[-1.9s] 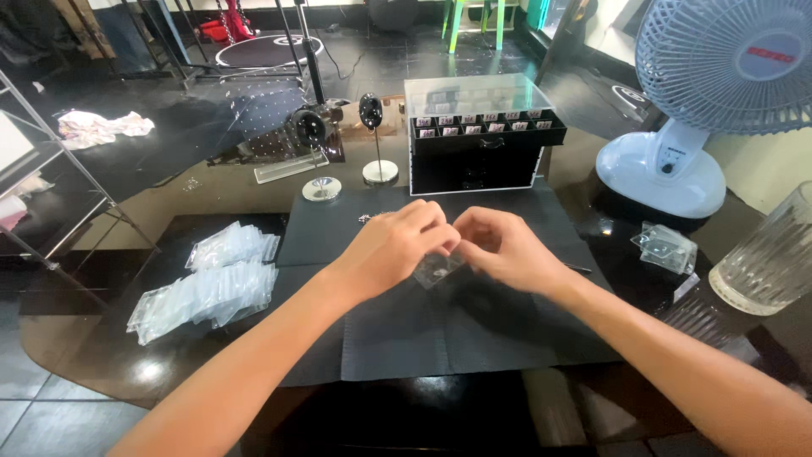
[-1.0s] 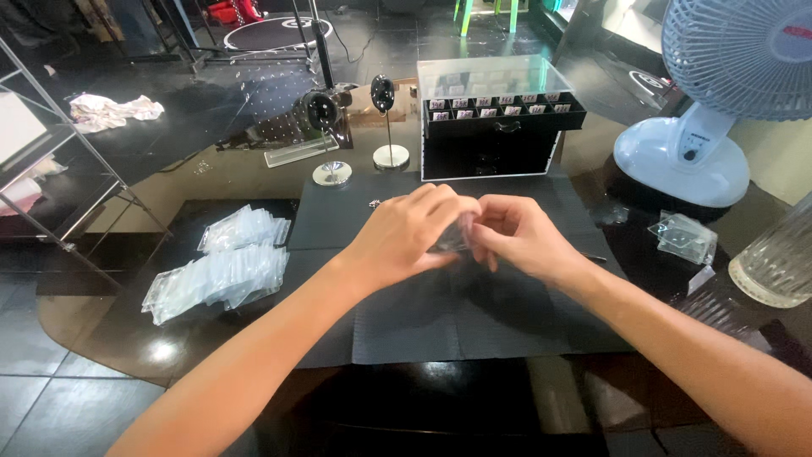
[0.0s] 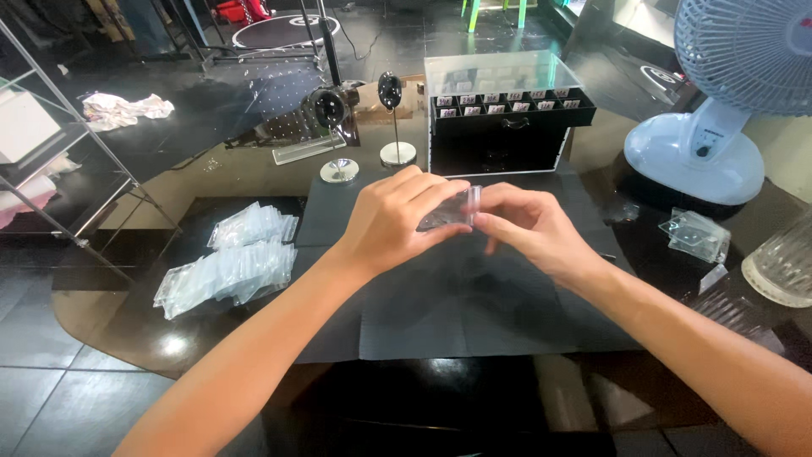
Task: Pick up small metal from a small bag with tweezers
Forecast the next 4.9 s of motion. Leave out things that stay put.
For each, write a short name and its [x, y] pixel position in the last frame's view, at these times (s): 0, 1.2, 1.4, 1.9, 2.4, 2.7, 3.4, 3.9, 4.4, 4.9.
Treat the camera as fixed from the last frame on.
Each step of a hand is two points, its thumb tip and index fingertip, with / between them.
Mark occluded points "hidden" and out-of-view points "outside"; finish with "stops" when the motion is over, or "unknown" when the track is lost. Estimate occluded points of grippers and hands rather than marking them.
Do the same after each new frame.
small clear zip bag: [449, 211] [442, 202] [442, 204] [436, 204] [441, 208] [444, 211] [452, 219] [454, 219] [446, 213] [393, 168]
metal tweezers: [606, 258] [567, 247] [568, 248] [514, 213] [507, 206] [502, 204] [490, 215] [488, 217] [501, 202] [496, 190]
left hand: [468, 226]/[463, 187] [455, 219]/[452, 182] [455, 222]/[455, 182] [451, 221]/[447, 186] [457, 224]/[452, 187] [459, 226]/[455, 191] [457, 233]/[464, 199] [461, 233]/[468, 200] [453, 229]/[459, 193] [413, 182]/[405, 148]
right hand: [472, 220]/[462, 213] [577, 254]/[583, 244] [573, 251]/[575, 247] [525, 221]/[523, 222] [519, 215]/[509, 207] [515, 208]/[504, 197] [498, 213]/[487, 206] [495, 221]/[487, 210] [506, 200]/[504, 195] [518, 186]/[517, 184]

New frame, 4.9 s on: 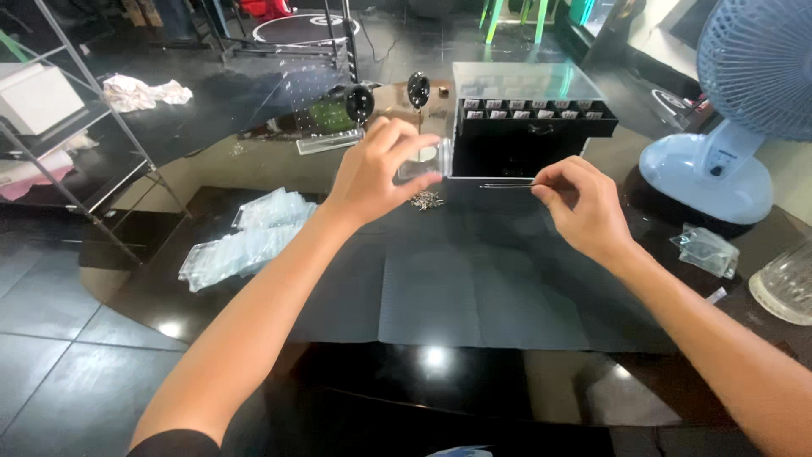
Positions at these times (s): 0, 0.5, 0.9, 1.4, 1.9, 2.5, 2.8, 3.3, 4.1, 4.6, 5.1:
small clear zip bag: [424, 160] [415, 146] [417, 147] [431, 163] [468, 196] [487, 209] [488, 229] [490, 234] [485, 234] [486, 233] [478, 230]
metal tweezers: [524, 185] [462, 187] [457, 186] [594, 253] [636, 241] stops
left hand: [442, 175]/[436, 143] [433, 160]/[426, 130] [434, 163]/[426, 130] [446, 177]/[441, 146] [484, 215]/[484, 171] [487, 209]/[484, 213] stops
right hand: [539, 188]/[539, 186] [477, 189]/[477, 188] [477, 190]/[476, 184] [602, 263]/[601, 264] [492, 189]/[490, 186] [501, 204]/[496, 199] [497, 210]/[493, 209] stops

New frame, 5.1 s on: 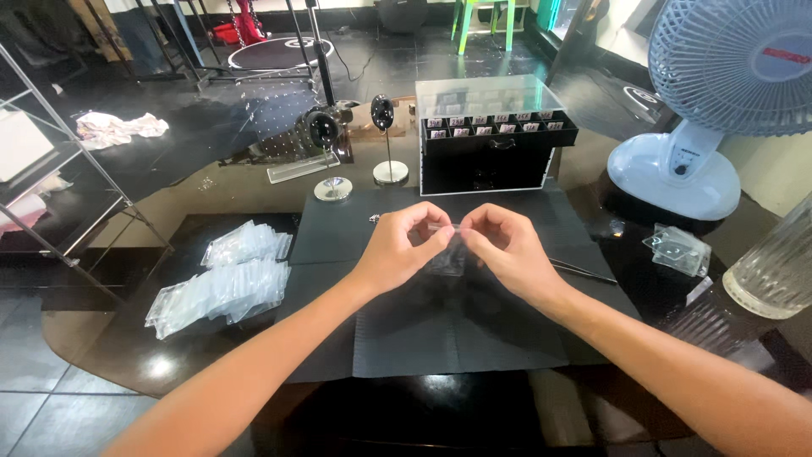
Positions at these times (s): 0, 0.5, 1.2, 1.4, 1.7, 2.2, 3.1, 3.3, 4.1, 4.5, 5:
small clear zip bag: [447, 253] [452, 249] [451, 231] [453, 235] [456, 249] [455, 265] [452, 275] [453, 271] [447, 259] [451, 259] [451, 253]
left hand: [451, 231]/[449, 232] [445, 231]/[448, 235] [444, 228]/[445, 236] [445, 231]/[445, 239] [447, 235]/[446, 248] [451, 247]/[445, 260] [450, 250]/[445, 268] [449, 245]/[447, 269] [445, 230]/[437, 262] [448, 240]/[446, 256] [448, 228]/[448, 237]
right hand: [461, 234]/[458, 236] [466, 229]/[460, 235] [471, 231]/[463, 225] [471, 230]/[463, 223] [468, 236]/[468, 245] [460, 248]/[460, 258] [462, 250]/[461, 265] [470, 243]/[463, 263] [471, 241]/[464, 256] [456, 242]/[452, 241] [464, 230]/[461, 228]

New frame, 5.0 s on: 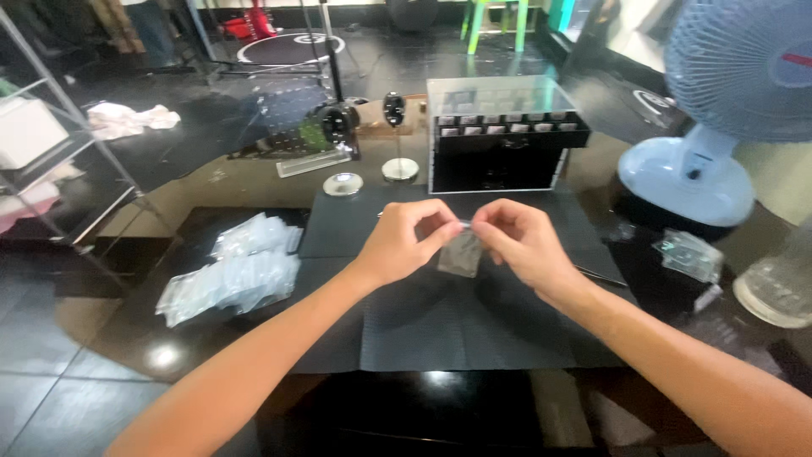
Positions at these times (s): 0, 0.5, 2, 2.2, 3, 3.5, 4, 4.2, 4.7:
small clear zip bag: [461, 250] [283, 172] hidden hidden hidden hidden hidden hidden hidden
small clear zip bag: hidden hidden [682, 235] [614, 190] [476, 228] [471, 265] [473, 262] [469, 265] [467, 243]
left hand: [458, 225]/[458, 234] [269, 147]/[284, 159] [389, 205]/[400, 215] [426, 212]/[439, 204] [464, 217]/[469, 193] [478, 246]/[464, 246] [477, 246]/[470, 248] [477, 248]/[476, 252] [489, 261]/[485, 224]
right hand: [474, 228]/[470, 226] [489, 223]/[480, 212] [703, 214]/[709, 239] [624, 183]/[623, 182] [488, 224]/[481, 229] [481, 247]/[480, 261] [475, 263]/[466, 257] [472, 269]/[468, 271] [483, 244]/[481, 253]

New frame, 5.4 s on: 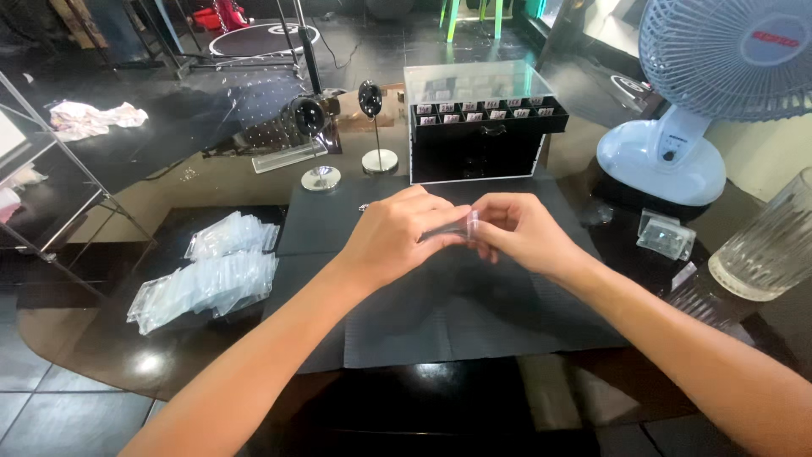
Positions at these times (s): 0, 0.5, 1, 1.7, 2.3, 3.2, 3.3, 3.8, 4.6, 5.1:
small clear zip bag: [450, 228] [432, 209] [435, 209] [444, 217] [449, 223] [452, 223] [453, 223] [444, 218] [372, 156] [376, 158]
metal tweezers: hidden [560, 253] [519, 208] [484, 212] [480, 218] [480, 218] [480, 218] [497, 204] [428, 189] [472, 196]
left hand: [459, 239]/[467, 212] [439, 219]/[442, 194] [443, 219]/[447, 193] [449, 226]/[457, 197] [446, 227]/[454, 203] [454, 239]/[456, 203] [454, 238]/[456, 203] [451, 235]/[453, 200] [383, 167]/[376, 139] [384, 168]/[378, 131]
right hand: [468, 229]/[462, 229] [550, 261]/[558, 252] [522, 215]/[528, 209] [496, 216]/[486, 200] [492, 224]/[482, 209] [489, 217]/[487, 210] [491, 214]/[487, 209] [507, 199]/[507, 195] [441, 185]/[439, 183] [483, 200]/[485, 192]

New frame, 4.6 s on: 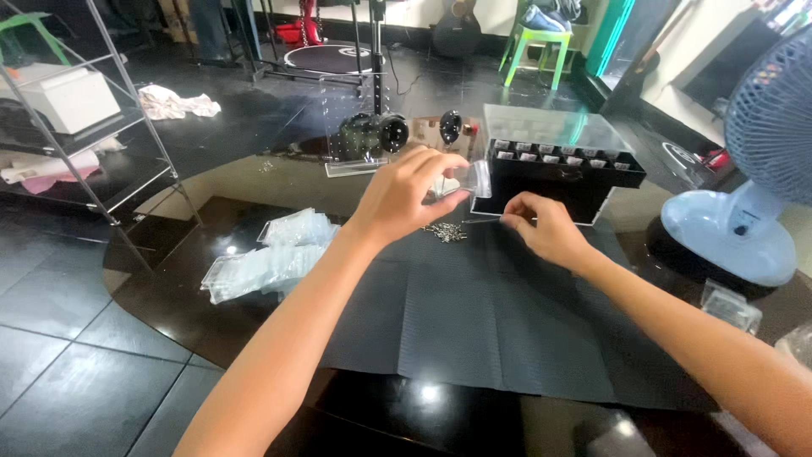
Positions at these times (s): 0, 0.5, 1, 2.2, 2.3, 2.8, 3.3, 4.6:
small clear zip bag: [461, 182] [463, 184] [504, 221] [540, 257] [538, 262] [534, 268] [532, 272] [538, 250]
metal tweezers: [500, 221] [541, 235] [598, 289] hidden hidden [662, 295] stops
left hand: [469, 193]/[467, 167] [469, 194]/[470, 160] [510, 236]/[510, 203] [534, 257]/[534, 259] [533, 258]/[532, 263] [536, 261]/[535, 261] [535, 257]/[531, 257] [535, 243]/[536, 244]
right hand: [506, 220]/[504, 218] [548, 241]/[551, 234] [590, 293]/[589, 290] [542, 261]/[540, 255] [541, 263]/[537, 260] [539, 254]/[532, 256] [543, 258]/[537, 258] [550, 250]/[549, 251]

